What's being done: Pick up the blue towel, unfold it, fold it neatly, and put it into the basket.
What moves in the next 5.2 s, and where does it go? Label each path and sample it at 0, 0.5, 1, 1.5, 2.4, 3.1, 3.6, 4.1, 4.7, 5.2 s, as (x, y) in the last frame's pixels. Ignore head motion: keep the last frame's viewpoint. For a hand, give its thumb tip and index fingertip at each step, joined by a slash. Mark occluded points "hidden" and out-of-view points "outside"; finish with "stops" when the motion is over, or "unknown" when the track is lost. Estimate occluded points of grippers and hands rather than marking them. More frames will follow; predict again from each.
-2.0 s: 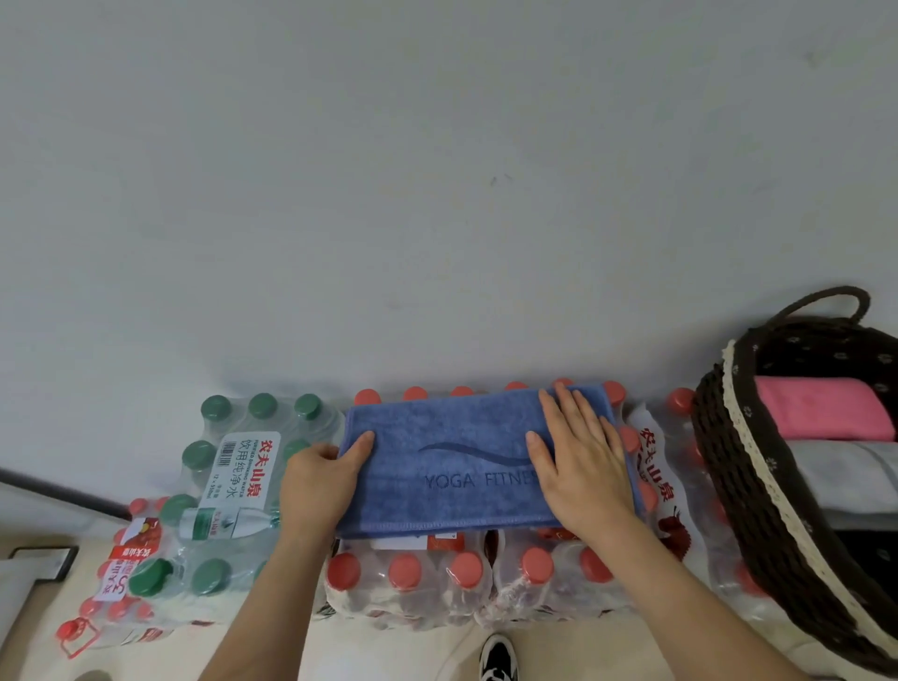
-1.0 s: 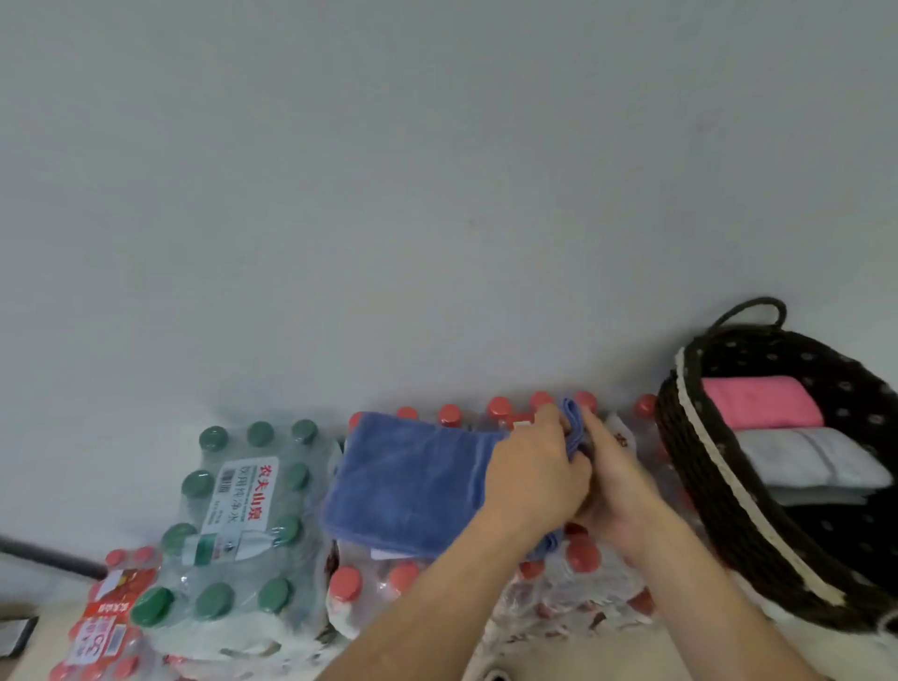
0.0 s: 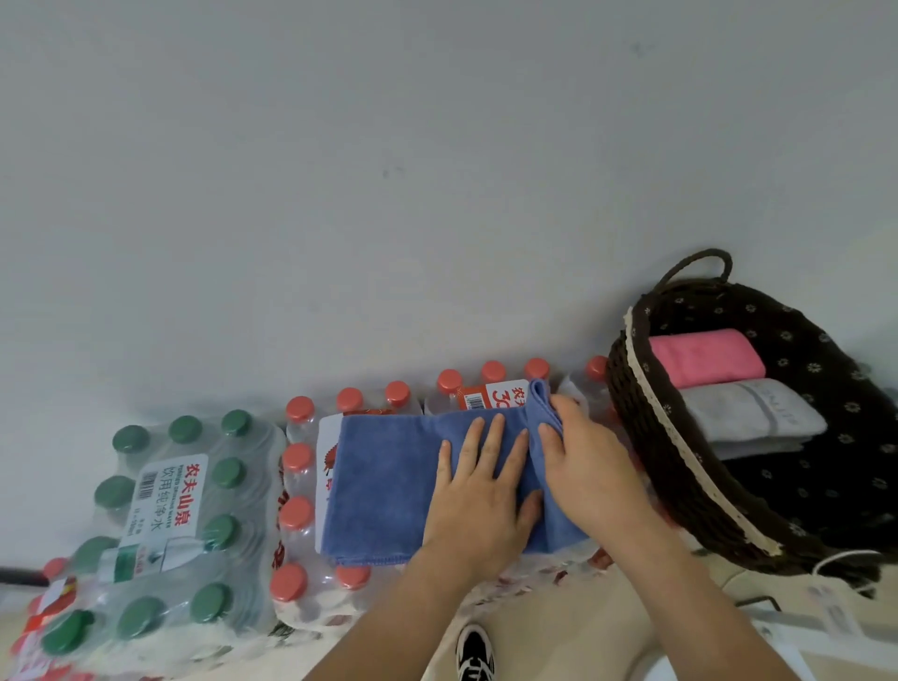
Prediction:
blue yoga fitness towel: (435, 480) (398, 482) (403, 493) (406, 490) (349, 471) (306, 477) (346, 539) (330, 429) (345, 472) (345, 473)
left hand: (538, 483)/(523, 433) (416, 465)/(428, 433) (348, 485)/(360, 485) (338, 484)/(338, 482) (325, 420)/(329, 407) (200, 392)/(232, 409) (307, 522)/(323, 481) (273, 417)/(301, 396) (346, 552)/(339, 518) (318, 553)/(327, 544)
right hand: (542, 416)/(543, 394) (394, 414)/(394, 416) (383, 413)/(376, 389) (369, 428)/(357, 412) (340, 439)/(343, 407) (358, 505)/(420, 469) (326, 492)/(352, 450) (390, 395)/(358, 383) (395, 535)/(392, 508) (436, 524)/(415, 518)

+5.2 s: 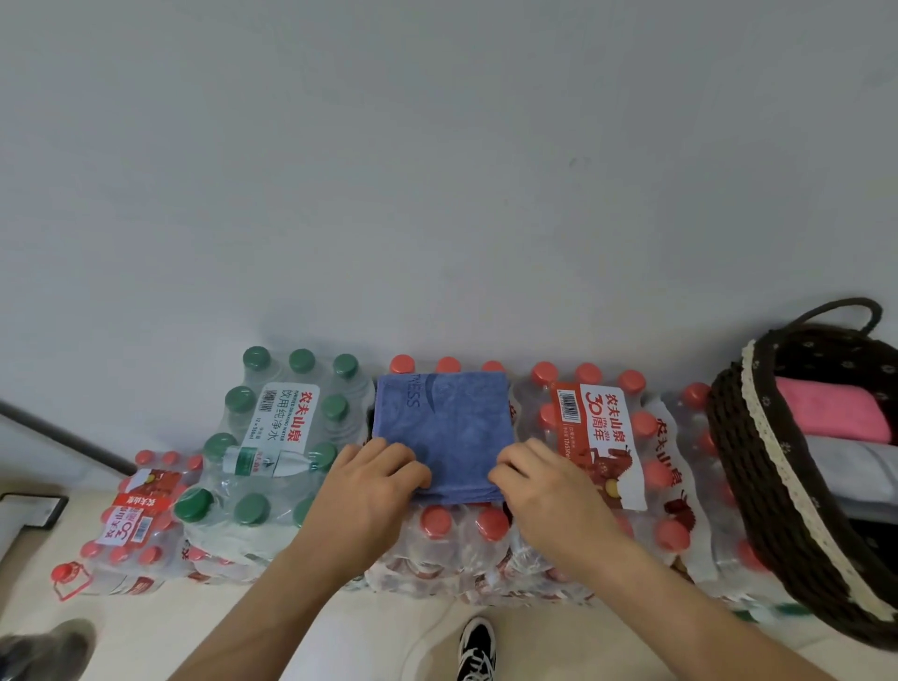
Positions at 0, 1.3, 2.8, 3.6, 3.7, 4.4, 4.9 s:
blue yoga fitness towel: (443, 433) (452, 469) (441, 429) (445, 423) (445, 421) (411, 480) (614, 522)
left hand: (408, 497)/(419, 491) (454, 472)/(456, 436) (391, 402)/(390, 401) (416, 444)/(421, 399) (419, 443)/(423, 398) (376, 501)/(369, 446) (532, 457)/(562, 461)
right hand: (517, 500)/(500, 490) (478, 503)/(468, 491) (465, 398)/(475, 407) (462, 449)/(455, 402) (474, 454)/(459, 399) (489, 433)/(481, 422) (716, 515)/(737, 517)

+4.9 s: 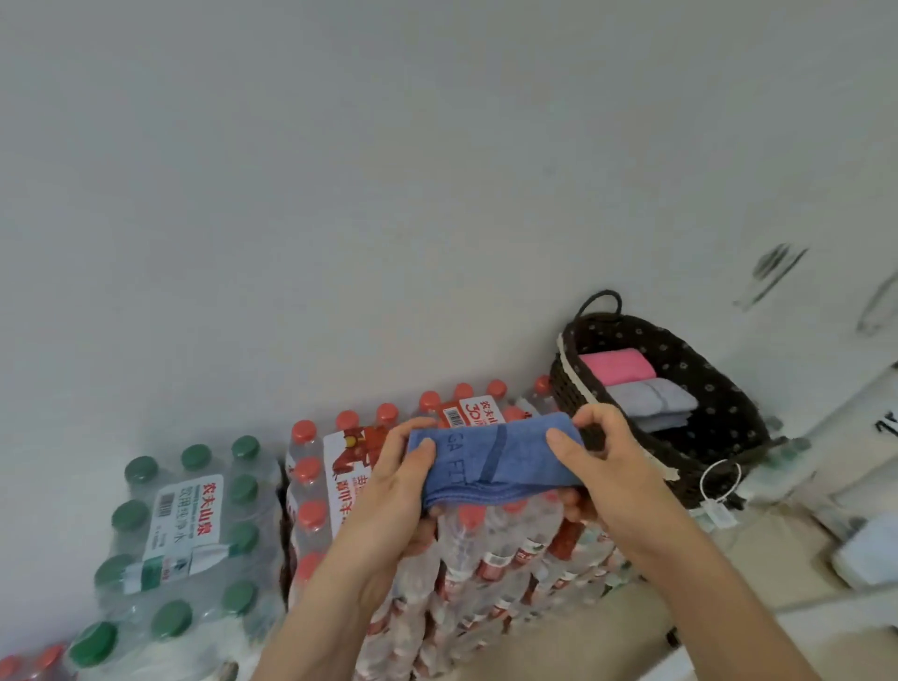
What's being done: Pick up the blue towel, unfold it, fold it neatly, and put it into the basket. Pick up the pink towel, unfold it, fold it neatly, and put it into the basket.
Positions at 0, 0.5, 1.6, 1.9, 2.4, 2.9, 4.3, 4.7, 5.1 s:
blue yoga fitness towel: (494, 461) (711, 402) (683, 436) (684, 446) (688, 444) (687, 442) (645, 441) stops
left hand: (427, 436)/(449, 431) (703, 390)/(688, 381) (663, 432)/(666, 422) (670, 449)/(658, 451) (685, 435)/(664, 385) (697, 446)/(682, 395) (165, 540)/(197, 512) outside unknown
right hand: (549, 429)/(562, 428) (744, 373)/(751, 385) (715, 423)/(695, 418) (715, 431)/(692, 421) (717, 386)/(723, 366) (718, 401)/(711, 394) (230, 490)/(210, 458) outside outside

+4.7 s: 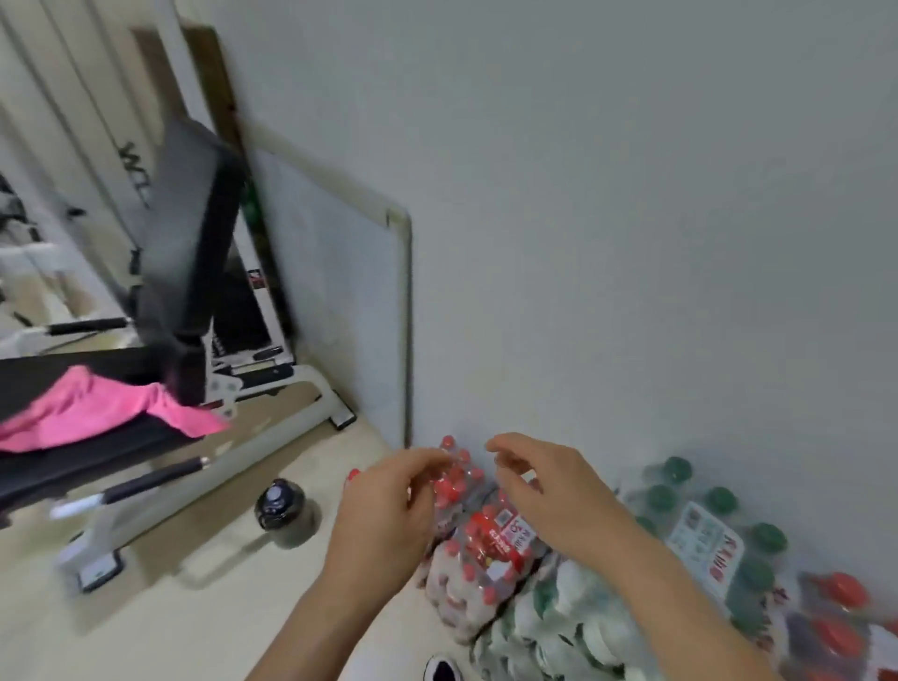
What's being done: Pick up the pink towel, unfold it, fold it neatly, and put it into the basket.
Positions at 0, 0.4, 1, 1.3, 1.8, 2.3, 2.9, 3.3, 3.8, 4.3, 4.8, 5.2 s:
pink towel: (95, 409) (95, 409) (95, 409) (95, 409) (83, 387) (226, 284) (531, 304) (670, 465) (827, 602) outside outside outside
left hand: (428, 478)/(462, 464) (253, 411)/(273, 396) (159, 431)/(170, 418) (170, 416)/(181, 409) (148, 360)/(152, 349) (185, 245)/(197, 274) (506, 267)/(528, 289) (603, 376)/(636, 406) (670, 428)/(674, 424) (705, 488)/(742, 515) (664, 562)/(674, 581) (688, 495)/(679, 513)
right hand: (501, 465)/(483, 449) (350, 389)/(342, 382) (203, 392)/(195, 387) (190, 405)/(166, 391) (162, 357)/(144, 357) (223, 238)/(221, 239) (673, 259)/(661, 256) (818, 558)/(852, 578) outside outside outside (721, 606)/(726, 622)

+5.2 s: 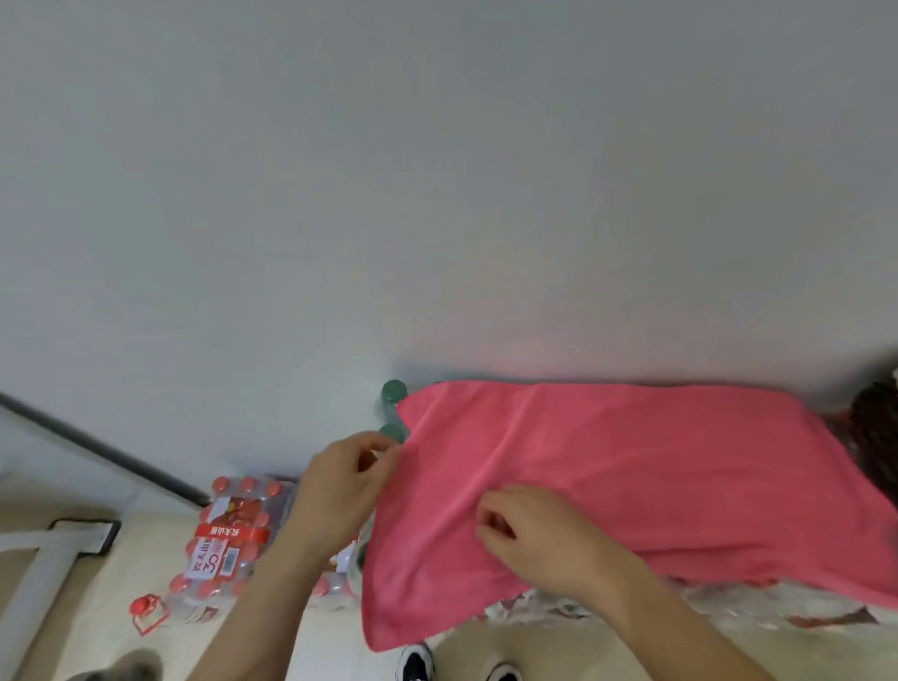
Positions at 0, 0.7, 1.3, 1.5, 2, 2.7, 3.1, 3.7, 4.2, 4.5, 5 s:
pink towel: (617, 484) (601, 483) (581, 498) (565, 489) (586, 498) (644, 528) (646, 495) (658, 480) (695, 505) (659, 499) (526, 486)
left hand: (400, 440)/(403, 462) (416, 397)/(410, 398) (396, 434)/(418, 401) (548, 508)/(585, 502) (820, 670)/(833, 635) (873, 646)/(885, 652) (845, 444)/(853, 455) (839, 393)/(827, 389) (798, 351)/(797, 378) (643, 353)/(662, 328) (418, 371)/(437, 342)
right hand: (470, 526)/(483, 530) (395, 574)/(413, 570) (484, 524)/(477, 536) (661, 538)/(651, 519) (847, 565)/(843, 547) (858, 579)/(853, 538) (827, 584)/(833, 543) (880, 585)/(870, 555) (875, 579)/(891, 538) (780, 581)/(776, 548) (469, 584)/(443, 575)

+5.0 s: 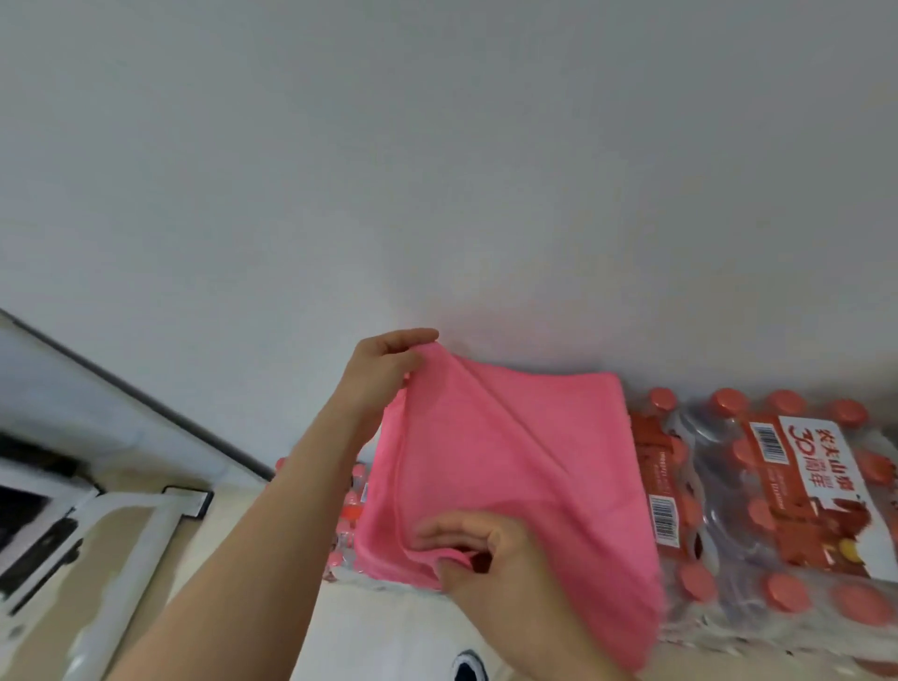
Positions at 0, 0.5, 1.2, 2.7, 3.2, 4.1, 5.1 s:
pink towel: (512, 477) (481, 483) (469, 487) (643, 586) outside (745, 483) (896, 320)
left hand: (418, 363)/(437, 336) (400, 441)/(391, 436) (372, 497)/(369, 485) (689, 374)/(699, 366) outside (465, 213)/(509, 205) (684, 127)/(744, 102)
right hand: (442, 563)/(408, 548) (448, 434)/(432, 417) (412, 387)/(403, 372) (696, 368)/(701, 379) outside outside outside

